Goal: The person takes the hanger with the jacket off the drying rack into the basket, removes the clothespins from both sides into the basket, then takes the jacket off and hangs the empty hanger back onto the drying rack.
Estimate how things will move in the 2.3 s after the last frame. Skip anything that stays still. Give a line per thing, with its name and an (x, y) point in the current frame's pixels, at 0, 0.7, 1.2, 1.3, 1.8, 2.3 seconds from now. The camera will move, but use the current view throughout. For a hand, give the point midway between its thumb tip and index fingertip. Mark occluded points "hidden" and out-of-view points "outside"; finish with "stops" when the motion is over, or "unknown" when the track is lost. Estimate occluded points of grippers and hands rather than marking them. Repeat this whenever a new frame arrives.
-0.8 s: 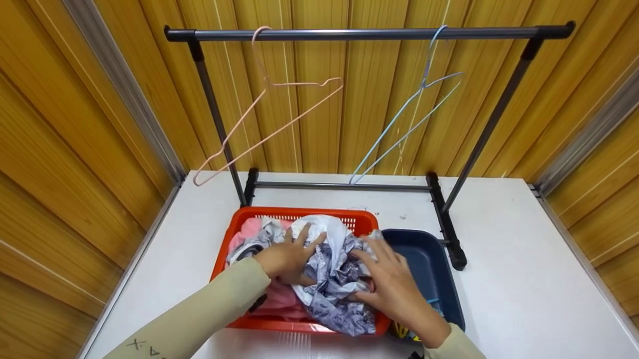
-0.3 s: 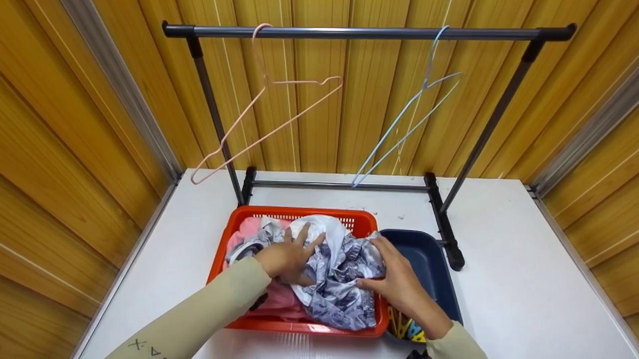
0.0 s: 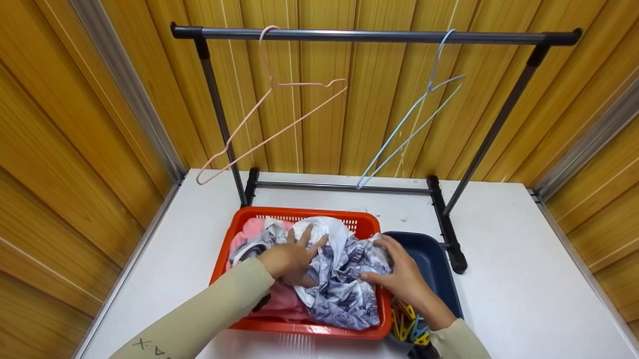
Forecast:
grey and white patterned jacket: (341, 272) (332, 273) (334, 273) (334, 272) (331, 271) (329, 270)
right hand: (373, 261) (344, 259) (351, 261) (347, 267) (342, 281) (341, 280)

